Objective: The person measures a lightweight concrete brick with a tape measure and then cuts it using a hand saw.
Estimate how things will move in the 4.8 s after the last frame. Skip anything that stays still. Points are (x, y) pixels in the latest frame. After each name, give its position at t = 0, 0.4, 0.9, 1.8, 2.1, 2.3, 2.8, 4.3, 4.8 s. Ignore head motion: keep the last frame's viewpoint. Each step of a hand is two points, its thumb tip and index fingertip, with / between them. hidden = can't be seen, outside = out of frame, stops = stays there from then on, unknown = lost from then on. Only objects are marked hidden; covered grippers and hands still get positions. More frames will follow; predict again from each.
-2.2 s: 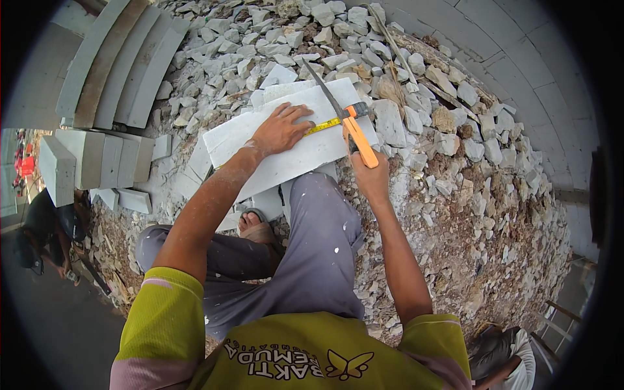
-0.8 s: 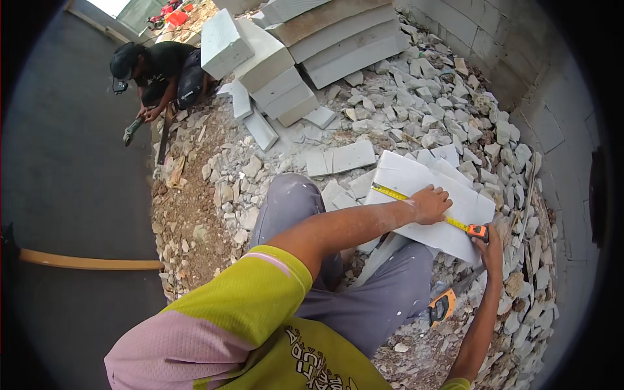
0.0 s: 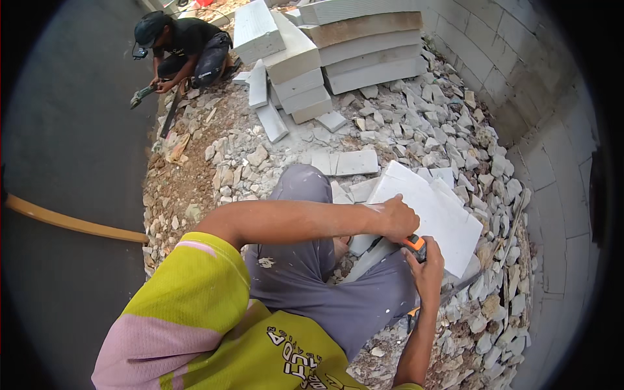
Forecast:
orange and black tape measure: (415, 245) (369, 283) (421, 327) (431, 306) (399, 267) (376, 242) (319, 181) (277, 55) (277, 55)
hand saw with orange handle: (413, 313) (413, 313) (413, 313) (413, 313) (413, 313) (413, 313) (430, 306) (441, 312) (435, 304)
white lightweight concrete brick: (427, 216) (427, 216) (427, 216) (427, 216) (427, 216) (427, 216) (427, 216) (420, 224) (417, 230)
left hand: (396, 235)/(402, 223) (358, 257)/(357, 240) (379, 185)/(358, 180) (383, 193)/(376, 189) (388, 210)/(391, 185) (381, 233)/(379, 231) (322, 176)/(321, 178) (390, 181)/(386, 182) (379, 195)/(375, 190)
right hand: (406, 252)/(420, 243) (354, 287)/(372, 278) (425, 328)/(423, 329) (432, 310)/(434, 303) (397, 263)/(405, 260) (376, 247)/(389, 242) (410, 322)/(424, 318) (421, 326)/(411, 330) (409, 315)/(402, 319)

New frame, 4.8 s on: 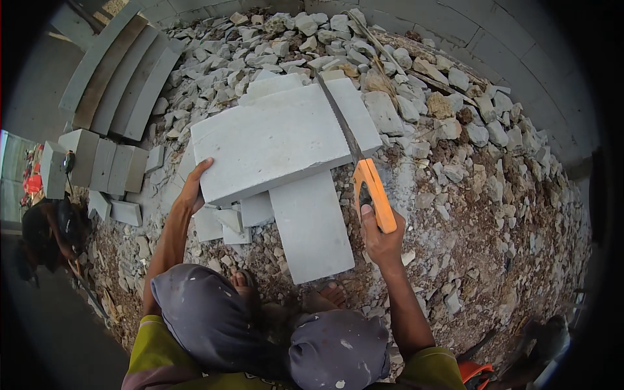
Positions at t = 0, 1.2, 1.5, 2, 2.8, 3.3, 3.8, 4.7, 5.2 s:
hand saw with orange handle: (362, 164) (353, 149) (358, 154) (354, 143) (361, 155) (375, 204) (364, 145) (367, 203) (376, 198)
left hand: (210, 158)/(218, 159) (224, 132)/(224, 140) (223, 125)/(222, 134) (226, 132)/(222, 139) (227, 131)/(224, 138) (220, 126)/(215, 132) (227, 126)/(225, 133) (220, 127)/(221, 131) (227, 125)/(224, 128)
right hand: (366, 207)/(366, 220) (358, 198)/(358, 208) (360, 197)/(358, 206) (359, 196)/(360, 206) (363, 201)/(361, 208) (376, 244)/(373, 252) (366, 190)/(363, 194) (367, 252)/(365, 254) (374, 245)/(370, 248)

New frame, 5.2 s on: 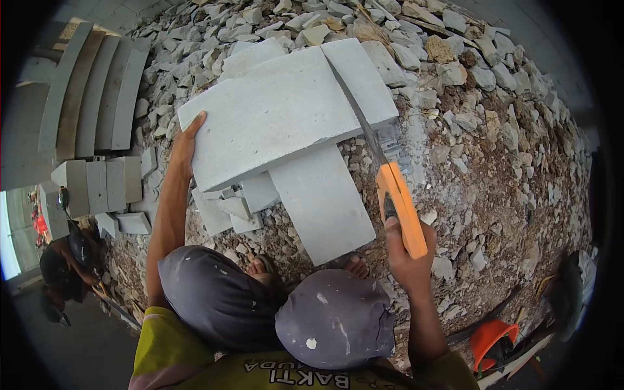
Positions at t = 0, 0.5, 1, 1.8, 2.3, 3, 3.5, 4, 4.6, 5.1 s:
hand saw with orange handle: (386, 169) (356, 105) (395, 196) (402, 217) (370, 116) (375, 140) (373, 136) (405, 183) (372, 109) (377, 129)
left hand: (205, 114)/(205, 116) (208, 114)/(209, 119) (197, 115)/(195, 118) (202, 115)/(201, 120) (209, 111)/(212, 116) (203, 113)/(207, 121) (208, 120)/(212, 126) (204, 117)/(200, 123) (216, 109)/(201, 113) (296, 82)/(266, 74)
right hand: (391, 222)/(387, 225) (370, 153)/(372, 166) (397, 243)/(394, 252) (407, 250)/(401, 260) (376, 161)/(379, 173) (378, 187)/(379, 199) (379, 198)/(381, 205) (408, 215)/(406, 233) (379, 141)/(380, 159) (382, 168)/(388, 195)

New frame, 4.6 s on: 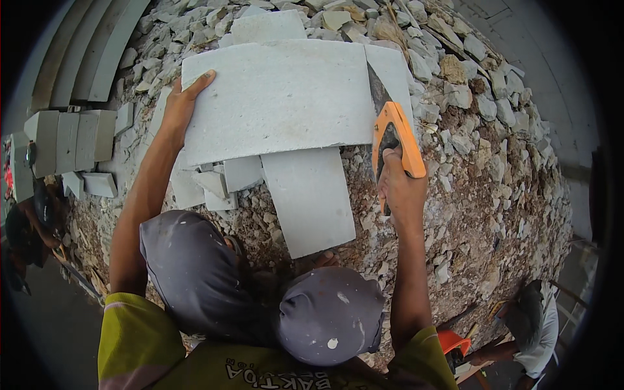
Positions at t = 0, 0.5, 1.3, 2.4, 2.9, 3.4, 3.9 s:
hand saw with orange handle: (388, 115) (387, 135) (400, 165) (370, 128) (373, 110) (375, 93) (413, 120)
left hand: (215, 73)/(194, 74) (310, 63)/(278, 46) (306, 60)/(274, 45) (310, 75)/(284, 61) (310, 75)/(282, 57) (307, 62)/(279, 44) (311, 53)/(287, 45)
right hand: (387, 149)/(384, 166) (386, 177)/(384, 204) (402, 212)/(395, 224) (364, 162)/(362, 166) (368, 131)/(364, 135) (370, 105)/(367, 105) (412, 129)/(400, 123)

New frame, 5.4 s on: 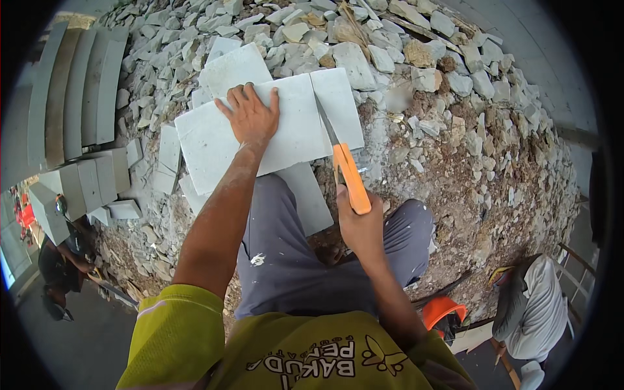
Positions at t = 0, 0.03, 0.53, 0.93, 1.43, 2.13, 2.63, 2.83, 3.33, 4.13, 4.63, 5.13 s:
hand saw with orange handle: (340, 151) (350, 167) (349, 138) (353, 122) (343, 146) (348, 125) (359, 194) (346, 116) (349, 154) (353, 167) (391, 190) (358, 140)
left hand: (279, 89)/(254, 86) (275, 90)/(250, 87) (283, 86)/(258, 80) (292, 83)/(265, 77) (282, 89)/(256, 84) (295, 87)/(267, 77) (273, 86)/(247, 80) (292, 81)/(266, 73) (279, 82)/(252, 76) (272, 81)/(248, 76) (294, 80)/(270, 75) (297, 75)/(271, 66)
right hand: (349, 193)/(352, 188) (353, 219)/(357, 207) (352, 174)/(355, 190) (355, 150)/(357, 167) (342, 181)/(343, 199) (344, 148)/(348, 168) (359, 229)/(357, 240) (350, 150)/(351, 168) (350, 193)/(350, 204) (354, 205)/(352, 218) (396, 224)/(401, 216) (367, 151)/(376, 171)

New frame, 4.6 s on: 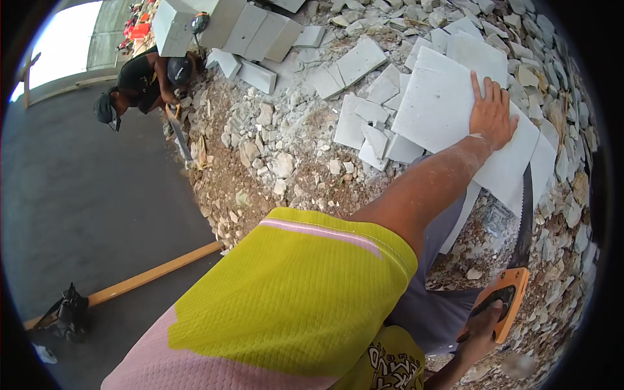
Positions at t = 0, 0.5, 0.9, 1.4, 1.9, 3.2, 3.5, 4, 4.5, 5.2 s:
hand saw with orange handle: (517, 271) (526, 211) (525, 217) (530, 202) (510, 237) (500, 257) (490, 274) (506, 231) (524, 200) (521, 209)
left hand: (516, 117)/(499, 92) (521, 115)/(505, 86) (521, 116)/(504, 86) (525, 120)/(509, 92) (503, 109)/(487, 85) (505, 106)/(487, 78) (503, 99)/(482, 73) (506, 105)/(487, 77) (518, 115)/(499, 82) (515, 114)/(497, 84)
right hand: (502, 300)/(503, 296) (525, 225)/(518, 246) (519, 238)/(513, 249) (527, 212)/(522, 227) (490, 265)/(478, 273) (477, 286)/(475, 279) (465, 303)/(455, 308) (483, 262)/(473, 268) (504, 226)/(495, 237) (504, 235)/(493, 246)

